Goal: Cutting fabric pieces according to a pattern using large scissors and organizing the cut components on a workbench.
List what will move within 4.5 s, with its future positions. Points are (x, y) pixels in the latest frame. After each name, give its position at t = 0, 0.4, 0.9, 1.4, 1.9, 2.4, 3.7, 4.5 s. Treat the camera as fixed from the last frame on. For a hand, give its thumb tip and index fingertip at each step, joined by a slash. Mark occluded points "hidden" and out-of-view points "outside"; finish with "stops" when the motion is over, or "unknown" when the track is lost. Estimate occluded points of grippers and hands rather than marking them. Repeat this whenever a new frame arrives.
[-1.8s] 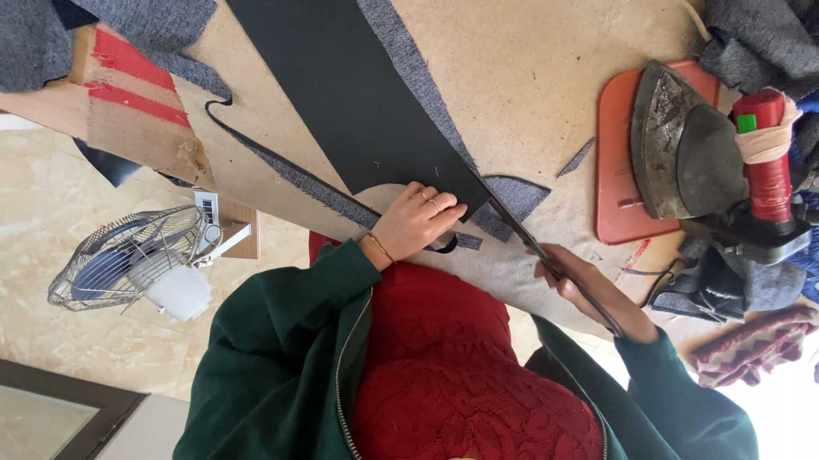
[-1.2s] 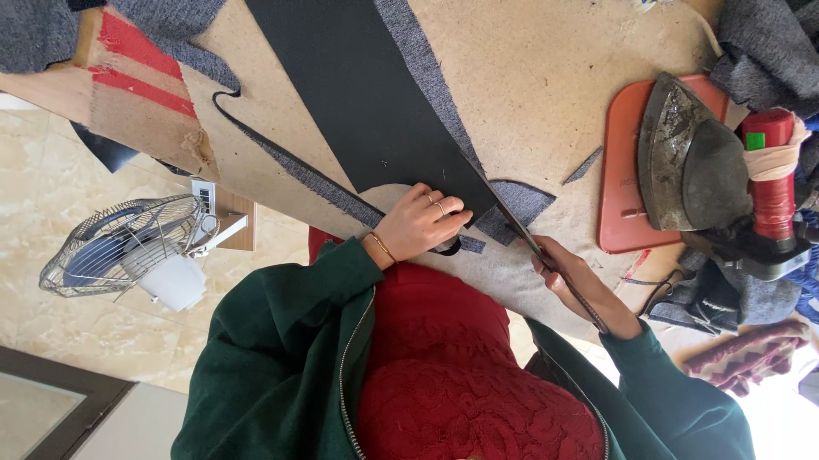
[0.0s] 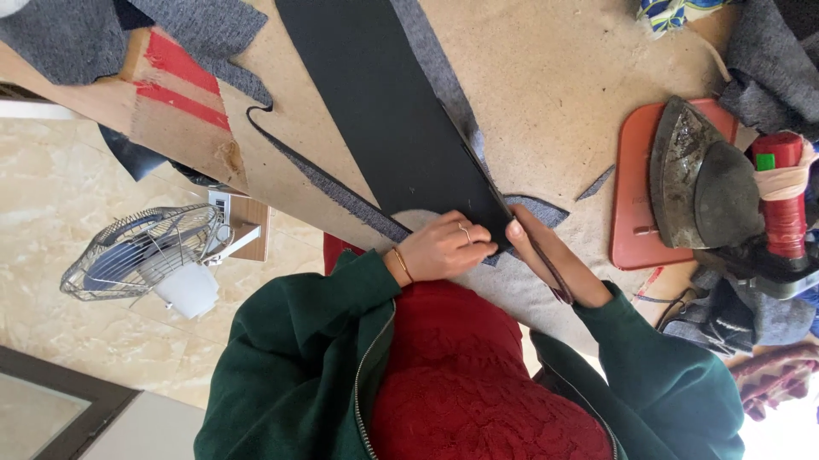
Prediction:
large tailor's scissors: (493, 192) (492, 197) (493, 198) (509, 213) (598, 280) (521, 237) (482, 179) (465, 134)
black leather pattern panel: (390, 115) (390, 122) (391, 122) (410, 141) (407, 140) (401, 138) (402, 122) (405, 126)
navy fabric panel with gray backing: (443, 83) (445, 87) (446, 87) (453, 91) (457, 103) (454, 100) (448, 87) (450, 83)
left hand: (489, 250)/(487, 252) (492, 267)/(490, 268) (489, 270)/(484, 269) (511, 306)/(508, 306) (485, 222)/(491, 197) (482, 208)/(480, 205) (480, 217)/(479, 215) (480, 225)/(486, 223)
right hand: (509, 221)/(490, 222) (495, 222)/(484, 212) (506, 226)/(497, 238) (516, 233)/(503, 225) (617, 316)/(579, 294) (539, 264)/(517, 239) (482, 194)/(477, 186) (457, 151)/(462, 162)

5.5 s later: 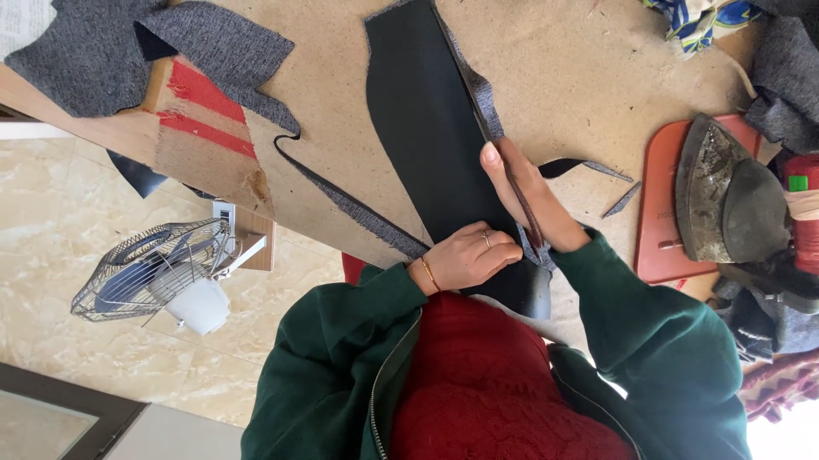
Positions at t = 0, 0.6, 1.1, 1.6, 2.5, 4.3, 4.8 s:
large tailor's scissors: (485, 130) (479, 111) (549, 94) (549, 106) hidden (557, 110) (550, 78)
black leather pattern panel: (435, 147) (437, 146) (443, 159) (458, 183) (445, 138) hidden hidden
navy fabric panel with gray backing: (482, 100) (483, 96) hidden hidden outside hidden outside
left hand: (517, 254)/(520, 253) (516, 256)/(519, 253) (501, 221)/(504, 211) (402, 60)/(377, 12) outside unknown
right hand: (480, 145)/(483, 171) (478, 119)/(480, 150) (525, 135)/(565, 114) (535, 169)/(566, 128) (640, 14)/(625, 20) (537, 148)/(577, 112) (549, 99)/(574, 64)

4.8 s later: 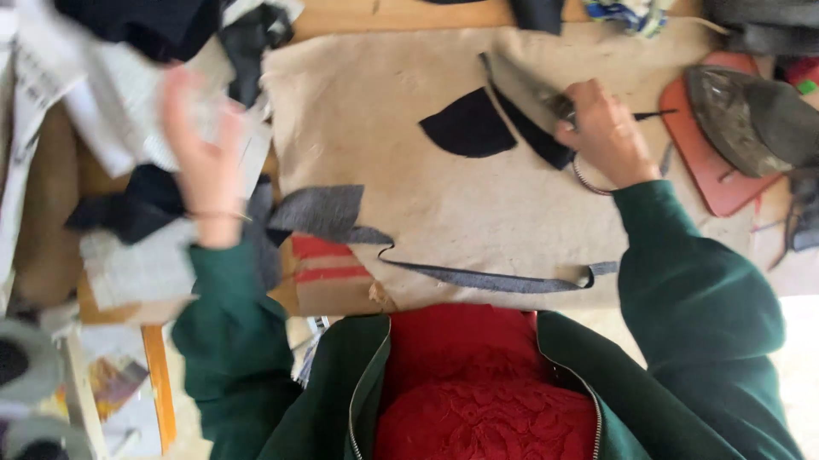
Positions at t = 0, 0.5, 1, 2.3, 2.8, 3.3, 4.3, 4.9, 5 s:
large tailor's scissors: (553, 106) (589, 82) stops
long gray fabric offcut strip: (467, 277) (472, 286) (513, 273) (587, 226) (522, 214) (516, 232) (255, 325) hidden hidden
tapered navy and gray trimming: (544, 144) (531, 134) (597, 216) hidden hidden hidden hidden hidden hidden
small gray fabric sliver: (667, 158) (667, 158) (667, 158) hidden (753, 228) (554, 251) hidden hidden hidden
wide gray fabric remnant: (260, 236) (260, 236) (260, 236) (260, 236) (260, 236) (260, 236) (260, 236) (252, 255) (236, 273)
left hand: (226, 103)/(183, 76) (385, 244)/(378, 244) (501, 295)/(511, 266) (606, 249)/(613, 229) (526, 221)/(548, 200) (528, 236)/(526, 223) (253, 315)/(244, 333) (220, 294)/(215, 294) (220, 314)/(210, 314)
right hand: (564, 125)/(571, 93) (534, 137)/(551, 116) (598, 241)/(601, 230) (758, 223)/(781, 221) (728, 229)/(730, 236) (552, 244)/(554, 243) (460, 284)/(463, 265) (426, 292)/(430, 289) (454, 271)/(460, 269)

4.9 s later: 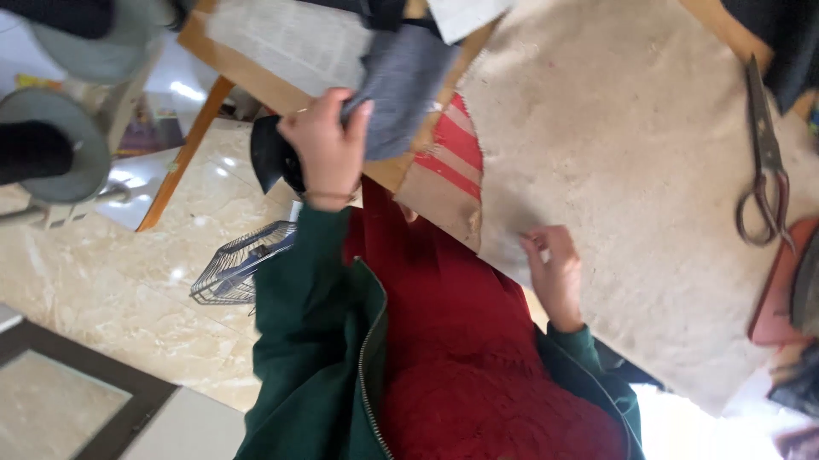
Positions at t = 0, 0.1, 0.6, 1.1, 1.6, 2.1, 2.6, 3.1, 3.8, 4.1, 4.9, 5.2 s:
wide gray fabric remnant: (399, 89) (384, 93) (520, 211) (504, 197) (503, 192) (498, 187) (683, 277) outside hidden hidden hidden hidden
black leather panel on gray fabric: hidden hidden hidden hidden hidden hidden hidden outside outside outside outside (806, 260)
curved navy fabric pattern piece: outside outside outside outside outside outside outside outside outside outside (738, 86) (731, 91)
left hand: (370, 100)/(356, 97) (365, 119)/(352, 111) (475, 187)/(479, 173) (464, 188)/(458, 160) (502, 214)/(504, 205) (302, 160)/(294, 153) (525, 223)/(517, 203) (622, 269)/(642, 233) (640, 259)/(657, 233) (644, 260)/(658, 233) (642, 205)/(625, 196) (639, 169)/(598, 164)
right hand: (527, 240)/(532, 239) (559, 238)/(568, 239) (575, 260)/(585, 248) (552, 217)/(557, 199) (536, 206)/(577, 191) (560, 209)/(569, 211) (737, 335)/(767, 328) outside outside outside (709, 277)/(740, 254) (668, 266)/(695, 245)

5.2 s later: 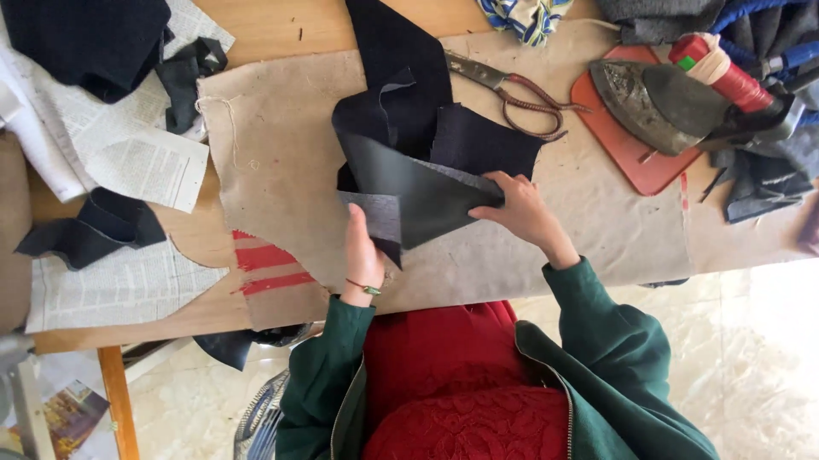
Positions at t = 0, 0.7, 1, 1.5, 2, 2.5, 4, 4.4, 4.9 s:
black leather panel on gray fabric: (422, 192) (435, 249) (470, 262) (456, 212) (444, 202) (429, 215) (433, 251) stops
curved navy fabric pattern piece: (399, 70) (228, 166) (228, 166) (228, 166) (228, 166) (219, 175) (455, 202) (459, 187) (455, 200)
left hand: (352, 187)/(361, 189) (467, 287)/(471, 250) (371, 241)/(359, 238) (334, 202)/(327, 195) (393, 207)/(384, 168) (316, 177)/(289, 159) (319, 207)/(326, 197) (334, 168)/(296, 137) (335, 204)/(304, 165)
right hand: (469, 217)/(484, 181) (515, 308)/(518, 287) (615, 269)/(597, 252) (572, 183)/(577, 179) (463, 232)/(475, 194) (548, 223)/(569, 191) (625, 215)/(572, 187) (603, 196)/(606, 198) (575, 254)/(593, 239)

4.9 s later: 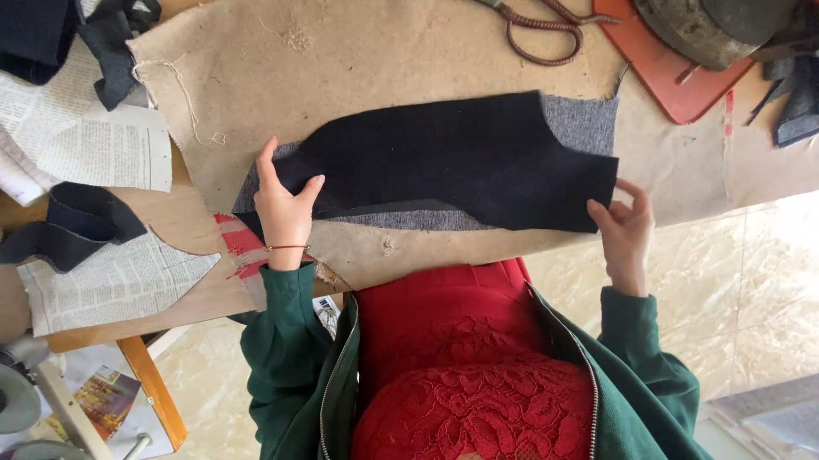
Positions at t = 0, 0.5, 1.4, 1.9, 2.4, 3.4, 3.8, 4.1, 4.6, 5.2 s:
large tailor's scissors: (508, 13) (508, 13) (508, 13) (508, 13) (508, 13) outside outside (489, 6) (575, 243) (652, 305)
curved navy fabric pattern piece: (448, 160) (439, 165) (415, 176) (414, 175) (473, 164) (414, 178) (394, 187) (386, 188) (402, 183) (493, 172)
left hand: (315, 177)/(270, 137) (307, 178)/(259, 145) (294, 193)/(247, 174) (295, 193)/(246, 173) (385, 186)/(371, 163) (436, 180)/(407, 161) (411, 192)/(381, 175) (348, 196)/(322, 210) (326, 195)/(283, 169) (571, 253)/(590, 234)
right hand: (589, 204)/(611, 185) (584, 222)/(604, 197) (594, 213)/(605, 201) (596, 219)/(605, 206) (595, 213)/(610, 201) (540, 51)/(531, 15) (538, 46)/outside (529, 54)/(516, 2) (561, 294)/(550, 243) (684, 339)/(629, 296)

